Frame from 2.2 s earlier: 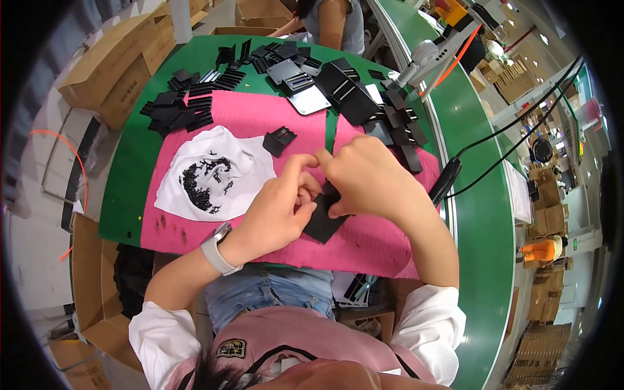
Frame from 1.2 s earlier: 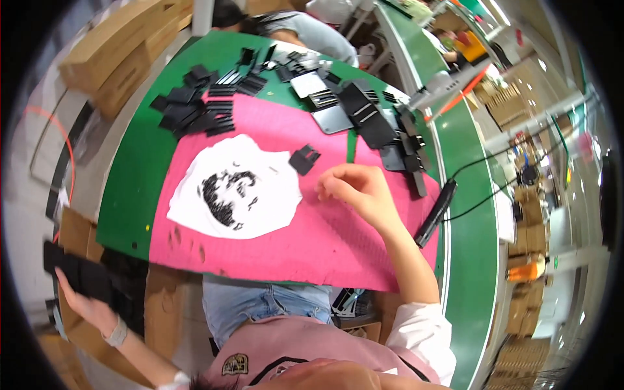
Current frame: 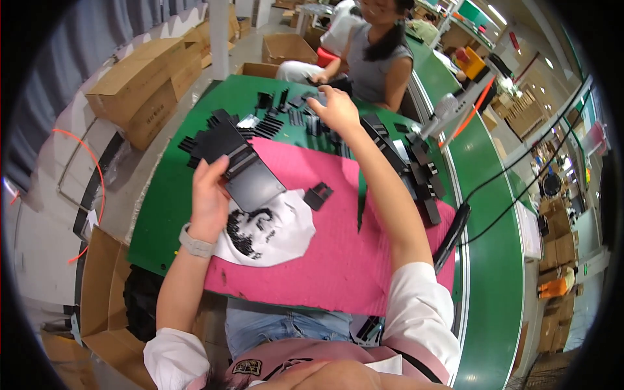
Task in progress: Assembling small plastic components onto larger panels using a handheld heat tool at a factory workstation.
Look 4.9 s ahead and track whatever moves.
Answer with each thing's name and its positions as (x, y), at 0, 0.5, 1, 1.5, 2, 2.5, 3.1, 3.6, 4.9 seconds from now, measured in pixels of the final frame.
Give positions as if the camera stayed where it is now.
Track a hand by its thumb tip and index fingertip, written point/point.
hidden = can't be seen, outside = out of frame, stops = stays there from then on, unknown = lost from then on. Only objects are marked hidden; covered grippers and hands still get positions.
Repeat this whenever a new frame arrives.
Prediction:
black hinged plastic panel: (239, 163) (237, 176) (248, 180) (312, 204) (328, 206) (336, 223) (335, 231) (339, 233) (369, 254)
small black cover plate: hidden hidden hidden hidden (379, 215) (375, 224) (353, 219) (343, 230) (373, 253)
bunch of small black plates: (314, 115) (317, 126) (321, 157) (325, 164) stops
left hand: (224, 159)/(228, 145) (230, 169)/(232, 157) (240, 172)/(243, 159) (309, 199)/(311, 184) (325, 204)/(325, 189) (335, 220)/(338, 206) (337, 218)/(341, 211) (342, 226)/(344, 216) (247, 208)/(245, 205)
right hand: (306, 103)/(317, 91) (303, 118)/(307, 105) (314, 153)/(310, 143) (376, 162)/(362, 170) (386, 210)/(389, 191) (384, 226)/(378, 215) (356, 230)/(357, 214) (346, 247)/(350, 230) (438, 225)/(457, 216)

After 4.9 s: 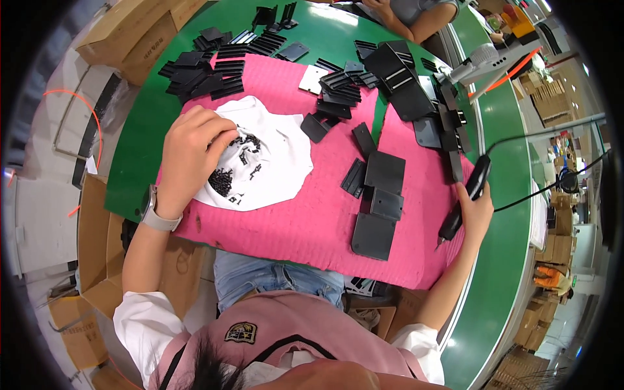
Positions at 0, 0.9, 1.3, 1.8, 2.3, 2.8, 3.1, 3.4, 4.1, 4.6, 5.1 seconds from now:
black electric screwdriver: (465, 198) (486, 209) (483, 203) (493, 205) (485, 195) (476, 213) (484, 223) (474, 217) (484, 217) (488, 218) (489, 205)
left hand: (231, 134)/(228, 130) (374, 211)/(370, 204) (373, 206)/(368, 185) (375, 195)/(363, 178) (373, 194)/(363, 179) (373, 197)/(358, 185) (260, 166)/(257, 158) (244, 159)/(242, 154) (343, 168)/(342, 168) (380, 201)/(383, 194) (385, 227)/(389, 190)
right hand: (460, 184)/(482, 180) (544, 238)/(530, 173) (536, 215)/(517, 164) (495, 220)/(481, 161) (450, 210)/(448, 163) (453, 228)/(454, 178) (499, 262)/(505, 199) (490, 246)/(480, 191) (541, 243)/(533, 191) (534, 249)/(529, 202) (536, 208)/(523, 173)

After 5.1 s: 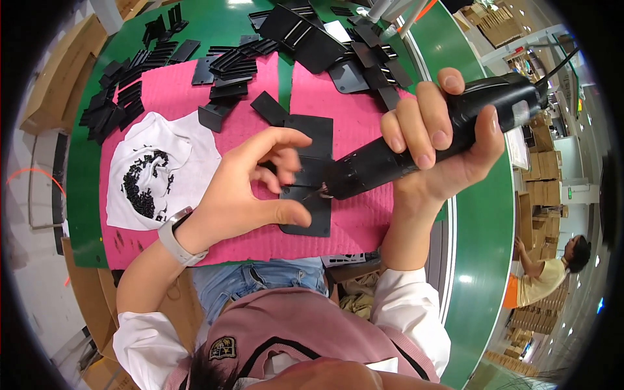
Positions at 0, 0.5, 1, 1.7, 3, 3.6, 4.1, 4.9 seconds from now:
black electric screwdriver: (434, 135) (453, 138) (447, 136) (460, 153) (434, 149) stops
black hinged plastic panel: (307, 175) (310, 175) (307, 175) (325, 178) (216, 194) (99, 287) hidden hidden
black hinged plastic panel: hidden (240, 17) (240, 17) (240, 17) (240, 17) (240, 17) (237, 13) (161, 79)
small black cover plate: (310, 173) (310, 173) (310, 173) (331, 186) (225, 193) hidden hidden hidden
left hand: (308, 200)/(303, 156) (296, 197)/(293, 154) (293, 191)/(293, 155) (300, 202)/(309, 164) (194, 174)/(209, 163) (84, 300)/(86, 291) (96, 288)/(98, 283) (149, 77)/(153, 62)
right hand: (504, 122)/(467, 76) (474, 157)/(431, 99) (413, 160)/(398, 112) (451, 145)/(452, 119) (323, 165)/(270, 151) (217, 115)/(213, 94) (235, 28)/(257, 9) (218, 70)/(243, 56)

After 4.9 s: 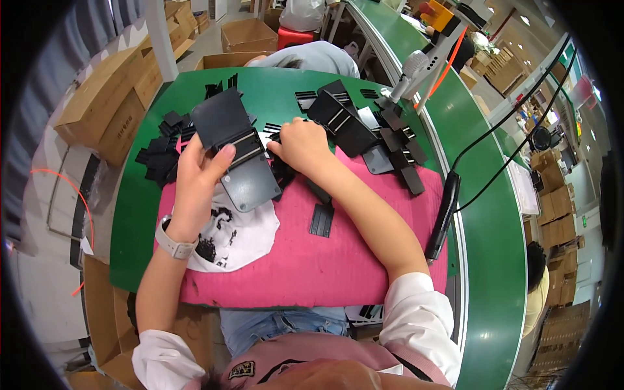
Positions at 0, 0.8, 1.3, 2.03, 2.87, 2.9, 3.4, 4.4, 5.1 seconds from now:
black electric screwdriver: (443, 216) (443, 216) (443, 216) hidden (446, 210) (445, 210) (389, 199) hidden (332, 168)
black hinged plastic panel: (236, 150) (229, 165) (198, 159) (284, 233) (285, 236) (285, 236) (285, 236) (287, 234) (290, 241)
small ribbed black plate: (322, 220) (322, 220) (315, 226) (330, 173) stops
small black cover plate: (278, 156) (237, 168) (197, 158) (290, 224) (293, 232) stops
left hand: (228, 147)/(227, 132) (228, 172)/(224, 143) (184, 151)/(192, 137) (284, 210)/(279, 186) (199, 211)/(193, 211) (202, 211)/(196, 211) (287, 228)/(282, 210) (275, 210)/(274, 203) (284, 221)/(268, 221)
right hand: (271, 145)/(291, 135) (248, 163)/(254, 138) (305, 231)/(286, 198) (399, 168)/(400, 155) (439, 203)/(444, 182) (442, 205)/(444, 177) (487, 177)/(421, 125) unknown

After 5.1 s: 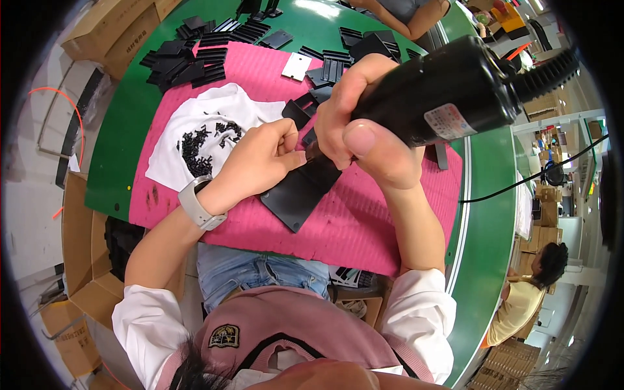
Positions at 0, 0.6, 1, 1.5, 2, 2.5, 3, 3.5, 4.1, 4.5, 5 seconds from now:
black electric screwdriver: (419, 102) (475, 166) (471, 165) (470, 150) (456, 146) (463, 145) (456, 155) (457, 162) (464, 189) stops
black hinged plastic panel: (306, 179) (307, 175) (307, 175) (307, 175) (307, 175) (315, 175) (312, 173) (324, 161) (305, 157) (278, 187) (78, 237)
black hinged plastic panel: (371, 49) (371, 49) (371, 49) (371, 49) (371, 49) (371, 49) (371, 49) (371, 49) (371, 49) (371, 49) (388, 66)
small black cover plate: (318, 174) (318, 174) (318, 174) (318, 174) (318, 174) (318, 174) (318, 174) (317, 170) (315, 165) (288, 203) hidden
left hand: (302, 155)/(284, 151) (226, 111)/(227, 105) (200, 106)/(198, 105) (304, 160)/(310, 152) (303, 167)/(304, 152) (316, 200)/(314, 158) (312, 193)/(312, 163) (332, 207)/(322, 163) (302, 147)/(299, 129) (263, 176)/(260, 150) (71, 241)/(77, 235)
right hand: (345, 132)/(348, 100) (471, 209)/(443, 108) (452, 207)/(428, 103) (557, 181)/(528, 101) (549, 172)/(509, 93) (438, 168)/(410, 114) (392, 189)/(389, 142) (407, 192)/(392, 135) (384, 187)/(408, 153) (315, 258)/(322, 247) (390, 83)/(408, 68)

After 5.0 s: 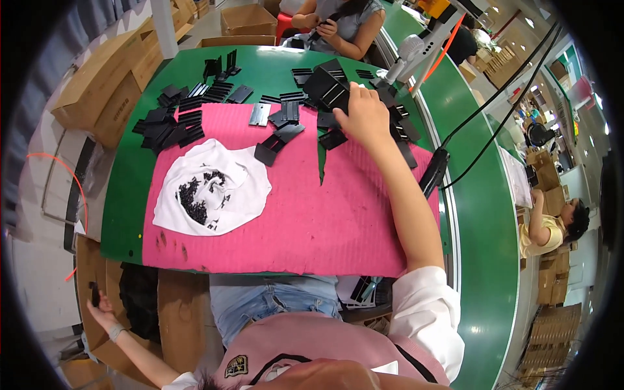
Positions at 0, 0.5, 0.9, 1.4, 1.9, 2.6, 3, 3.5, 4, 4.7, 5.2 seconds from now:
black electric screwdriver: (433, 174) (433, 174) (433, 174) (433, 174) (433, 174) (433, 174) (433, 174) (419, 180) (400, 116) (382, 133) (390, 137)
black hinged plastic panel: (331, 93) (344, 93) (268, 137) (287, 169) (295, 175) (294, 209) stops
small black cover plate: (328, 120) (328, 120) (328, 120) (334, 107) (298, 172) (298, 205) stops
left hand: (88, 296)/(93, 291) (103, 209)/(110, 193) (270, 133)/(271, 120) (281, 157)/(290, 153) (285, 162)/(296, 160) (204, 184)/(205, 173) (201, 175)/(196, 173) (201, 155)/(202, 159) (290, 175)/(294, 176) (295, 189)/(300, 184) (277, 195)/(280, 177)
right hand: (340, 107)/(351, 88) (353, 90)/(361, 83) (311, 147)/(308, 139) (337, 127)/(342, 117) (311, 189)/(311, 170) (312, 218)/(309, 202) (367, 190)/(366, 169) (417, 163)/(426, 160) (443, 94)/(384, 56) (413, 117)/(389, 84) (406, 124)/(388, 99)

